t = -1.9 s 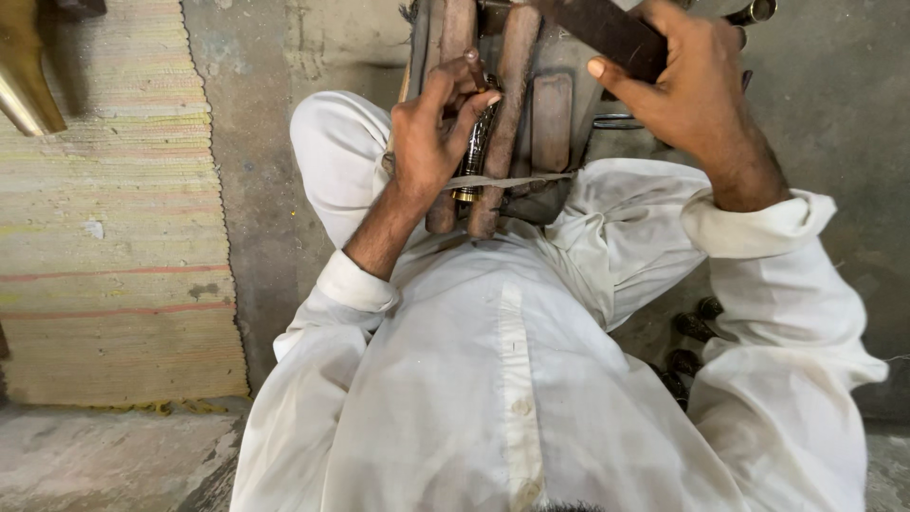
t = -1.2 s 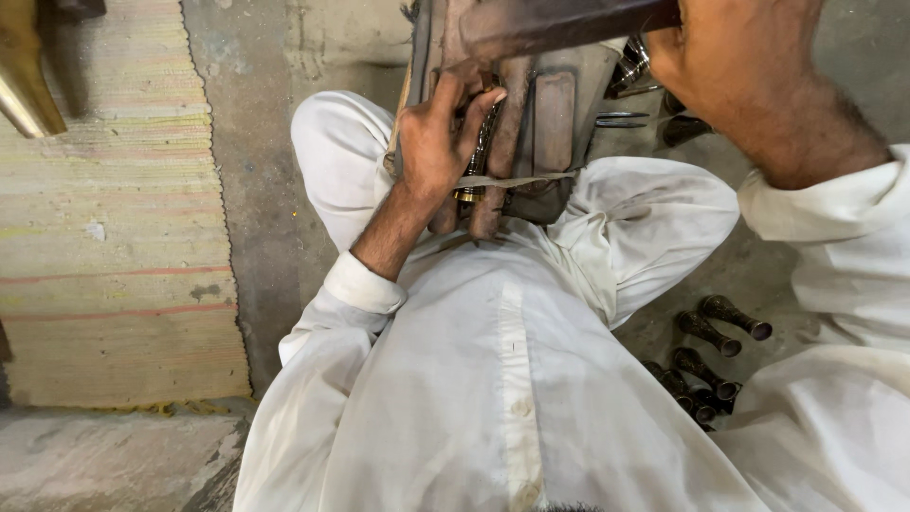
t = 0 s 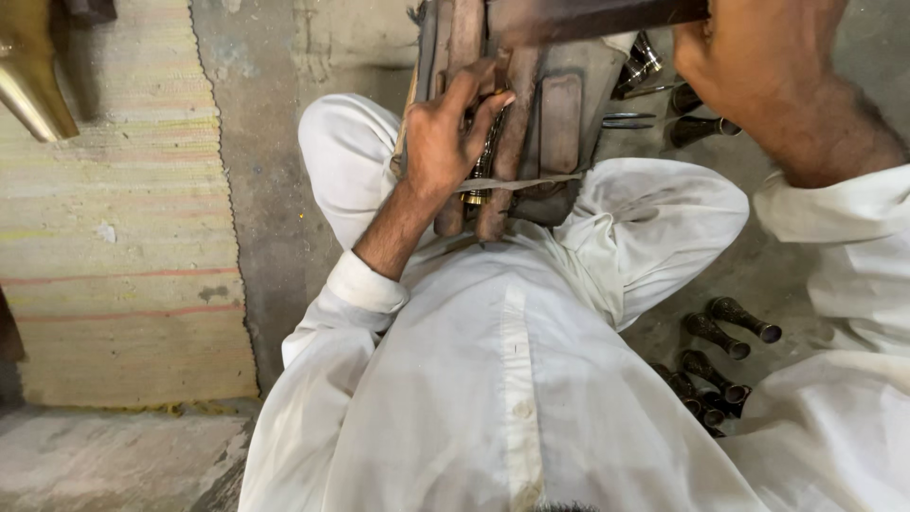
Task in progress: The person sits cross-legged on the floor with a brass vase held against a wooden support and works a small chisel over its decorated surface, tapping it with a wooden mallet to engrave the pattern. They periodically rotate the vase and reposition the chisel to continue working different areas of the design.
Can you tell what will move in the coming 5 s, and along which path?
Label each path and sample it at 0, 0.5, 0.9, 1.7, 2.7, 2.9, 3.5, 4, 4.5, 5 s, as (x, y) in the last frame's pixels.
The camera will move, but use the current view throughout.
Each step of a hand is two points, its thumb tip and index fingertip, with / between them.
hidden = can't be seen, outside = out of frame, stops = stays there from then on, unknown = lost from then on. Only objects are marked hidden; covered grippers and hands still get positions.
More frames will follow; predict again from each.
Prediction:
dark wooden mallet: (668, 9) (647, 15) (667, 22) hidden (684, 30) (684, 40) (707, 32) (720, 36) (713, 45) (703, 42)
small chisel: (500, 78) (481, 76) (496, 83) (501, 81) (496, 69) (513, 81) (518, 78) (520, 76) (527, 78) (516, 66)
left hand: (505, 97)/(486, 61) (489, 90)/(468, 57) (498, 103)/(487, 64) (505, 103)/(490, 63) (499, 98)/(488, 57) (510, 110)/(509, 65) (516, 109)/(509, 65) (518, 107)/(517, 61) (521, 109)/(521, 61) (515, 99)/(511, 49)
right hand: (708, 8)/(708, 14) (715, 10)/(708, 17) (673, 28)/(684, 28) unknown

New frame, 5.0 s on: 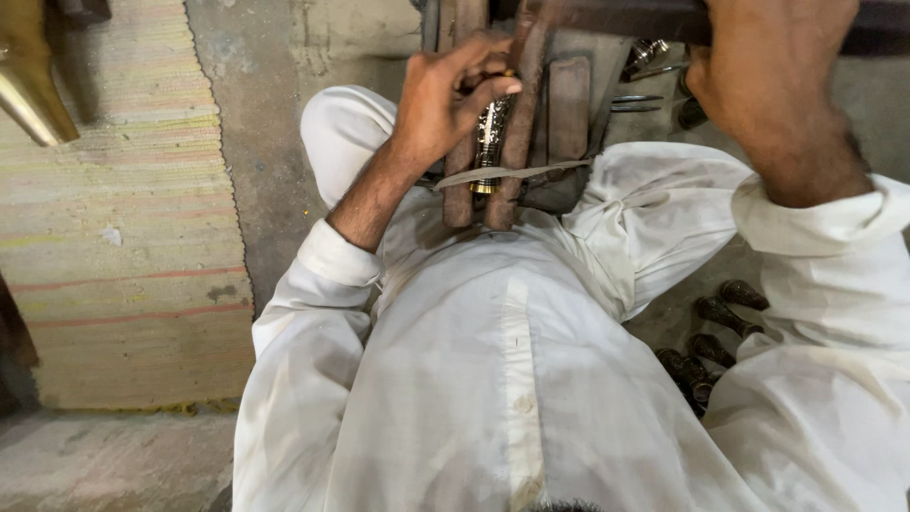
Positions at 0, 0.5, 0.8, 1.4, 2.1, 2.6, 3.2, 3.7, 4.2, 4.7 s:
dark wooden mallet: (711, 20) (717, 18) (699, 39) (737, 10) (726, 29) (733, 8) (730, 0) (711, 0) (738, 10) (680, 24)
small chisel: (518, 51) (531, 63) (535, 62) (538, 62) (535, 55) (529, 53) (535, 57) (537, 57) (534, 51) (526, 42)
left hand: (517, 86)/(512, 35) (524, 91)/(528, 46) (528, 92)/(530, 46) (531, 91)/(536, 44) (529, 81)/(534, 35) (519, 79)/(526, 29) (528, 81)/(533, 37) (527, 84)/(535, 36) (529, 80)/(534, 37) (526, 73)/(519, 32)
right hand: (714, 41)/(713, 7) (679, 47)/(702, 18) (713, 59)/(706, 20) (710, 50)/(733, 3) (736, 56)/(732, 16) (698, 38)/(715, 4) (733, 33)/outside (729, 36)/outside (756, 40)/outside (676, 65)/(703, 29)

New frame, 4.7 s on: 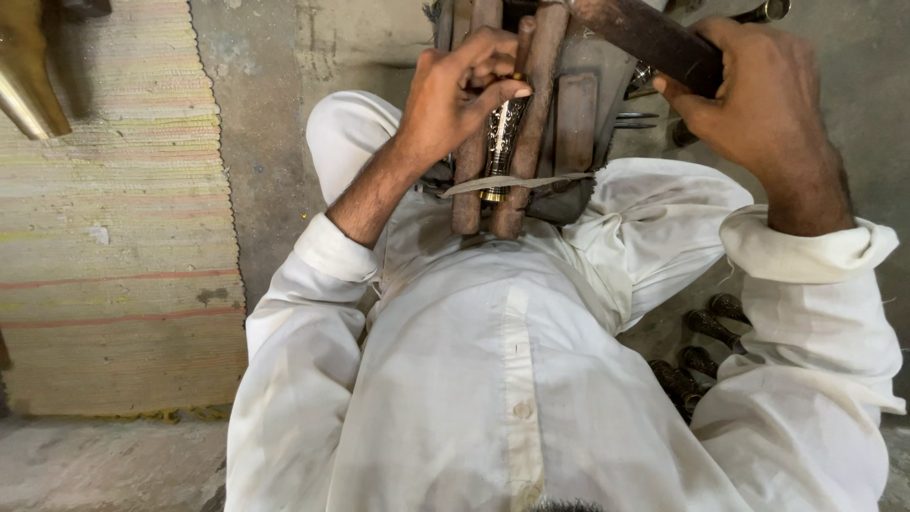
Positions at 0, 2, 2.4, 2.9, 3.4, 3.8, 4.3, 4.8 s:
dark wooden mallet: (668, 47) (712, 21) (652, 48) (492, 52) (520, 58) (600, 111) (635, 100) (657, 89)
small chisel: (522, 57) (511, 61) (447, 47) (402, 107) (446, 92) (520, 105) (526, 109) (532, 104)
left hand: (520, 87)/(514, 47) (512, 96)/(504, 48) (471, 75)/(454, 47) (422, 125)/(407, 96) (458, 114)/(451, 77) (512, 129)/(522, 82) (517, 133)/(529, 93) (521, 128)/(529, 90)
right hand: (665, 86)/(690, 53) (686, 29)/(699, 26) (627, 88)/(638, 57) (470, 97)/(509, 69) (499, 99)/(525, 58) (569, 147)/(574, 120) (616, 132)/(642, 119) (670, 124)/(672, 89)

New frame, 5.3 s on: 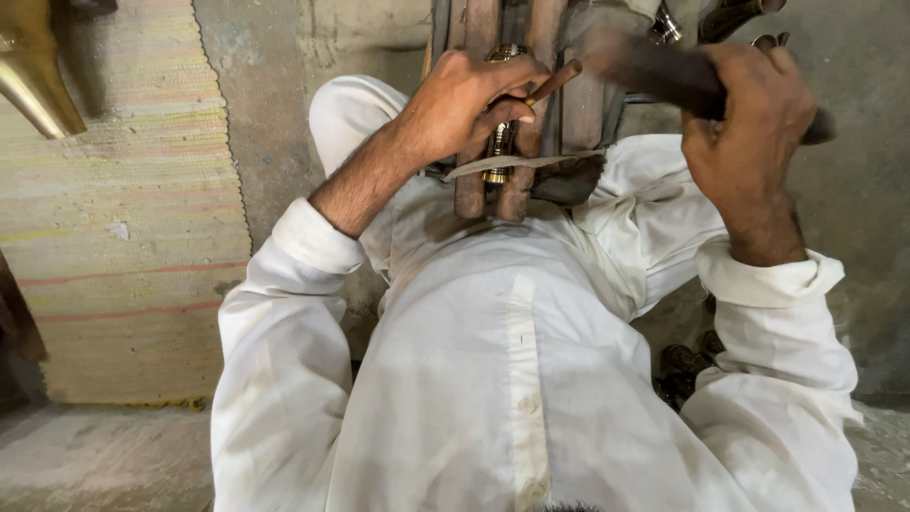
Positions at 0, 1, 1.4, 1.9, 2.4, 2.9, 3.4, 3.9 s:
dark wooden mallet: (697, 82) (727, 54) (696, 56) (701, 66) (710, 82) (713, 69) (737, 73) (755, 50)
left hand: (532, 112)/(542, 73) (528, 116)/(537, 70) (528, 111)/(536, 67) (530, 110)/(538, 69) (528, 115)/(538, 74) (524, 115)/(540, 80) (513, 106)/(537, 83) (537, 117)/(546, 76)
right hand: (701, 101)/(708, 68) (719, 94)/(735, 55) (714, 95)/(714, 58) (708, 80)/(722, 53) (719, 103)/(721, 72) (706, 92)/(735, 60) (734, 121)/(731, 85) (702, 93)/(726, 68)

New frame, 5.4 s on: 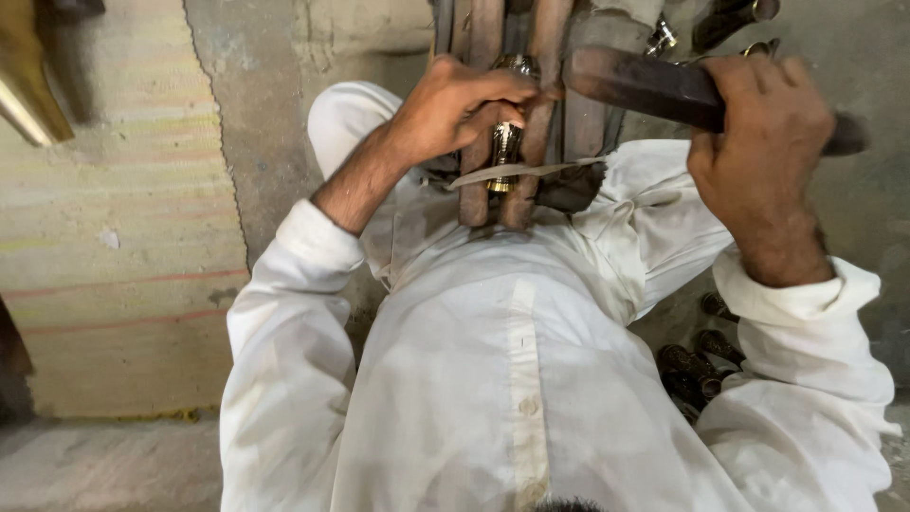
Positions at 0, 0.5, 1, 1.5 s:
dark wooden mallet: (704, 97) (619, 143) (619, 132) (535, 20)
small chisel: (535, 100) (569, 202) (551, 183) (497, 189)
left hand: (506, 102)/(530, 81) (556, 216)/(576, 193) (563, 207)/(568, 177) (508, 201)/(504, 188)
right hand: (703, 112)/(720, 80) (599, 153)/(595, 149) (583, 134)/(587, 136) (485, 64)/(499, 29)

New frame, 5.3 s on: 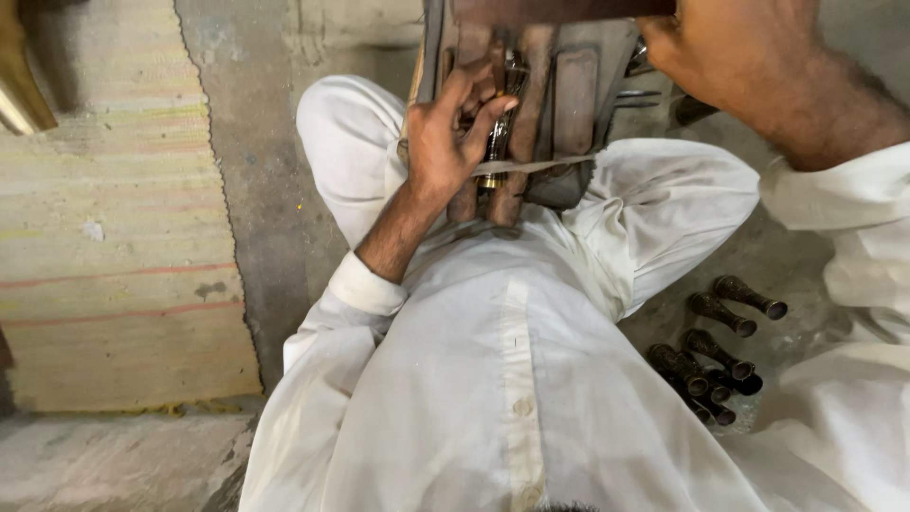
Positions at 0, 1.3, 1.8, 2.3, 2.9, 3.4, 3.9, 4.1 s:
dark wooden mallet: (633, 7) hidden hidden (678, 18) (482, 32) (615, 65) (508, 13) (494, 13)
small chisel: (500, 71) (507, 74) (507, 74) (452, 57) (412, 90) (460, 41) (435, 6) (405, 26)
engraved black and brass vase: (499, 128) (499, 128) (499, 128) (499, 128) (490, 121) (491, 116) (477, 114) (483, 114)
left hand: (507, 103)/(486, 61) (512, 101)/(496, 55) (511, 104)/(498, 58) (472, 82)/(460, 49) (434, 106)/(416, 74) (482, 65)/(463, 26) (464, 29)/outside (437, 45)/(410, 8)

